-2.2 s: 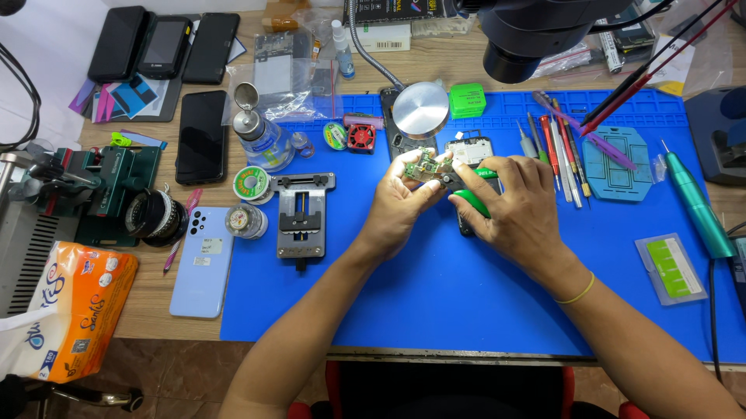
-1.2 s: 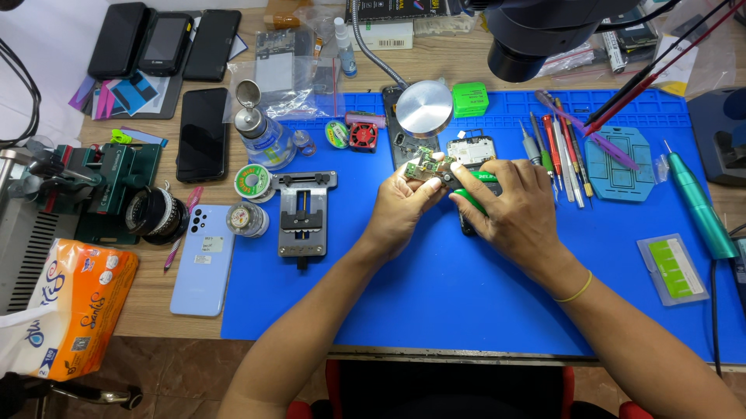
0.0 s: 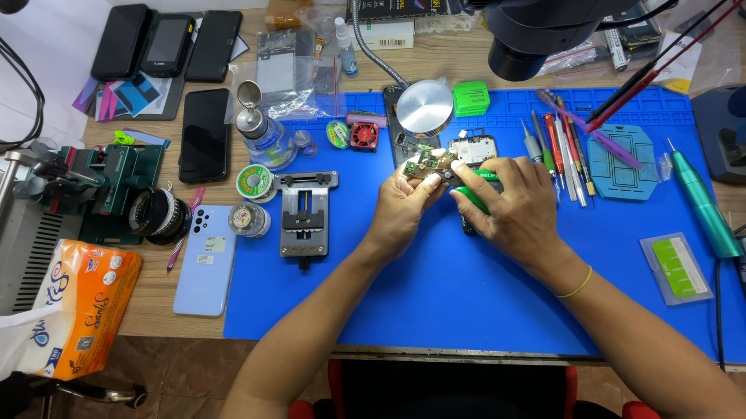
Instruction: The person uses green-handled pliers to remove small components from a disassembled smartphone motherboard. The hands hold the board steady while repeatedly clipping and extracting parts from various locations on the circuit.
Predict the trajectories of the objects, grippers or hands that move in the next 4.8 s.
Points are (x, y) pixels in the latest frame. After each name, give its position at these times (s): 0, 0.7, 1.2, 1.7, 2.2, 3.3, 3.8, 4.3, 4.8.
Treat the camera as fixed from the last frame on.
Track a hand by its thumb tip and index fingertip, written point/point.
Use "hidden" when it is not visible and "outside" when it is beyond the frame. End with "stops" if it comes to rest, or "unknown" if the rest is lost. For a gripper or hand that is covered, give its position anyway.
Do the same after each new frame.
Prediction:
green-handled pliers: (472, 185) (473, 185) (470, 187) (470, 186) (471, 184) (476, 181) (475, 181) (463, 183) (484, 172)
left hand: (442, 172)/(439, 154) (441, 175)/(439, 157) (439, 173)/(437, 158) (437, 173)/(435, 161) (426, 166)/(434, 159) (426, 157)/(434, 145) (422, 158)/(432, 147) (417, 164)/(425, 158) (409, 156)/(419, 145)
right hand: (456, 190)/(460, 167) (459, 189)/(457, 167) (457, 191)/(452, 168) (455, 191)/(452, 170) (466, 191)/(459, 173) (460, 185)/(465, 161) (458, 186)/(471, 161) (463, 187)/(464, 167) (468, 180)/(474, 150)

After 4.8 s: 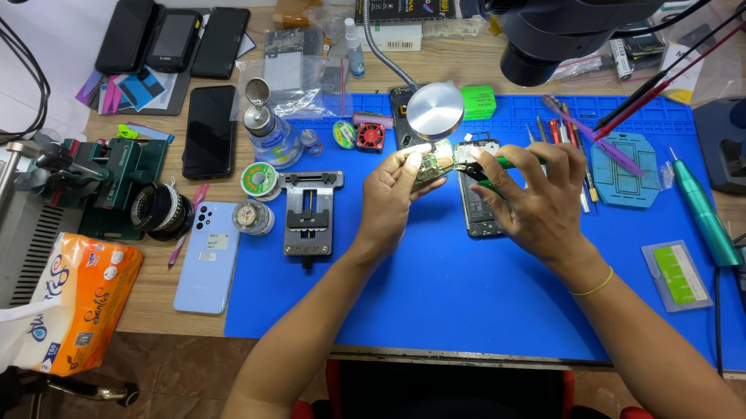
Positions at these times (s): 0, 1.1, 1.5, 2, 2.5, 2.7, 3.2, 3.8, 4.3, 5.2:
green smartphone motherboard: (431, 163) (431, 161) (431, 168) (435, 171) (440, 170) (441, 168) (449, 184) (456, 188) (451, 178) (450, 177)
green-handled pliers: (492, 175) (499, 179) (482, 186) (480, 185) (479, 186) (476, 187) (495, 199) (502, 204) (498, 185) (486, 185)
left hand: (416, 157)/(426, 147) (426, 166)/(414, 156) (441, 172)/(439, 151) (448, 177)/(443, 153) (449, 176)/(444, 153) (442, 170)/(449, 150) (453, 179)/(472, 161) (446, 177)/(474, 166) (439, 164)/(463, 154) (443, 167)/(462, 153)
right hand: (476, 182)/(482, 153) (482, 183)/(496, 156) (464, 192)/(481, 165) (461, 191)/(481, 166) (458, 191)/(477, 169) (459, 192)/(477, 174) (485, 184)/(492, 217) (495, 178)/(494, 222) (483, 187)/(487, 176) (469, 190)/(481, 170)

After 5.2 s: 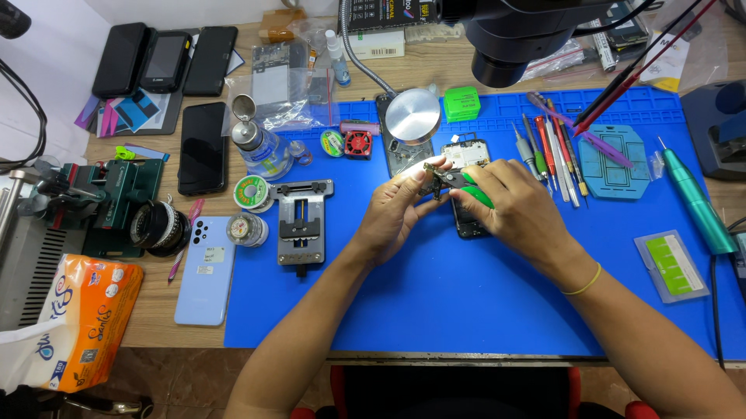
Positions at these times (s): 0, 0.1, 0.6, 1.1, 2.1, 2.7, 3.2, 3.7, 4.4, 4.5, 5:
green smartphone motherboard: (434, 180) (434, 180) (437, 185) (434, 183) (417, 178) (416, 161) (416, 158) (437, 169) (442, 180) (443, 180) (437, 169)
green-handled pliers: (471, 186) (471, 186) (479, 189) (478, 184) (487, 179) (483, 184) (467, 202) (467, 208) (470, 210) (470, 209) (462, 205)
left hand: (425, 171)/(445, 156) (424, 170)/(444, 156) (423, 173)/(446, 161) (424, 176)/(443, 158) (422, 178)/(419, 159) (418, 172)/(413, 150) (418, 171)/(415, 140) (434, 179)/(433, 142) (439, 186)/(444, 153) (441, 187)/(444, 157) (433, 180)/(427, 153)
right hand: (454, 192)/(465, 172) (457, 193)/(463, 175) (471, 188)/(466, 192) (464, 188)/(462, 179) (470, 190)/(477, 156) (484, 183)/(483, 182) (470, 197)/(443, 192) (458, 207)/(446, 221) (452, 212)/(460, 235) (452, 211)/(462, 234) (452, 208)/(454, 221)

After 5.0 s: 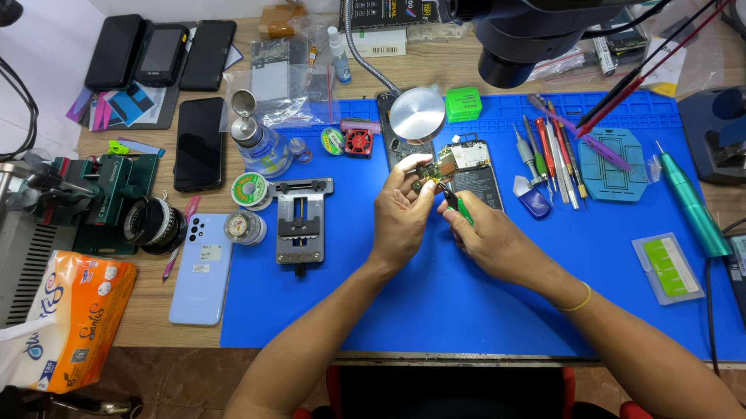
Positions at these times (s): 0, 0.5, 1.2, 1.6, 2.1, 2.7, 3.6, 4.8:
green smartphone motherboard: (436, 170) (435, 164) (433, 160) (437, 162) (439, 165) (435, 162) (428, 157) (434, 162)
right hand: (450, 210)/(453, 223) (442, 229)/(440, 205) (463, 198)/(447, 226) (462, 195)/(448, 229) (462, 194)/(456, 228) (447, 205)/(449, 209) (463, 193)/(443, 221) (463, 193)/(452, 223)

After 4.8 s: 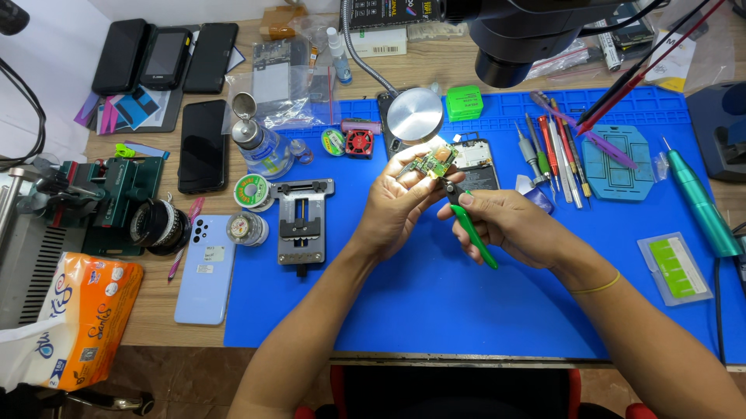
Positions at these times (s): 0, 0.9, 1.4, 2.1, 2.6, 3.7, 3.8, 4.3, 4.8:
green-handled pliers: (462, 209) (451, 203) (467, 194) (464, 206) (465, 207) (457, 202) (455, 203) (465, 202) (490, 187)
left hand: (437, 179)/(431, 147) (435, 176)/(423, 154) (422, 167)/(420, 145) (435, 174)/(432, 151) (442, 178)/(437, 153) (440, 181)/(427, 161) (440, 183)/(427, 163) (431, 175)/(423, 152) (430, 171)/(425, 148)
right hand: (462, 193)/(451, 223) (446, 205)/(450, 210) (467, 190)/(444, 199) (469, 198)/(444, 219) (467, 198)/(451, 228) (438, 198)/(449, 231) (444, 195)/(455, 220) (456, 195)/(448, 226) (477, 185)/(469, 192)

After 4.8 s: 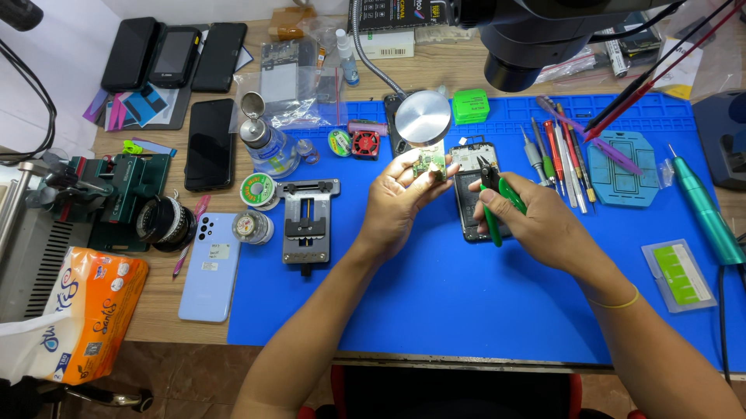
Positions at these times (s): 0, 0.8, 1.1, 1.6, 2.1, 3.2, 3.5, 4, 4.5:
green smartphone motherboard: (429, 163) (432, 165) (422, 164) (432, 168) (435, 171) (421, 163) (414, 162) (414, 161) (425, 163)
green-handled pliers: (497, 191) (500, 188) (478, 207) (471, 213) (473, 213) (459, 206) (450, 204) (460, 204) (455, 200)
left hand: (436, 174)/(432, 151) (430, 171)/(435, 152) (421, 165)/(424, 157) (436, 170)/(436, 160) (441, 173)/(440, 161) (435, 173)/(431, 158) (424, 169)/(422, 156) (422, 175)/(409, 150) (427, 178)/(428, 155)
right hand: (483, 188)/(475, 195) (480, 187)/(483, 163) (477, 194)/(464, 234) (467, 201)/(460, 238) (465, 201)/(466, 239) (441, 200)/(452, 232) (431, 195)/(441, 230) (442, 199)/(452, 224) (441, 196)/(446, 226)

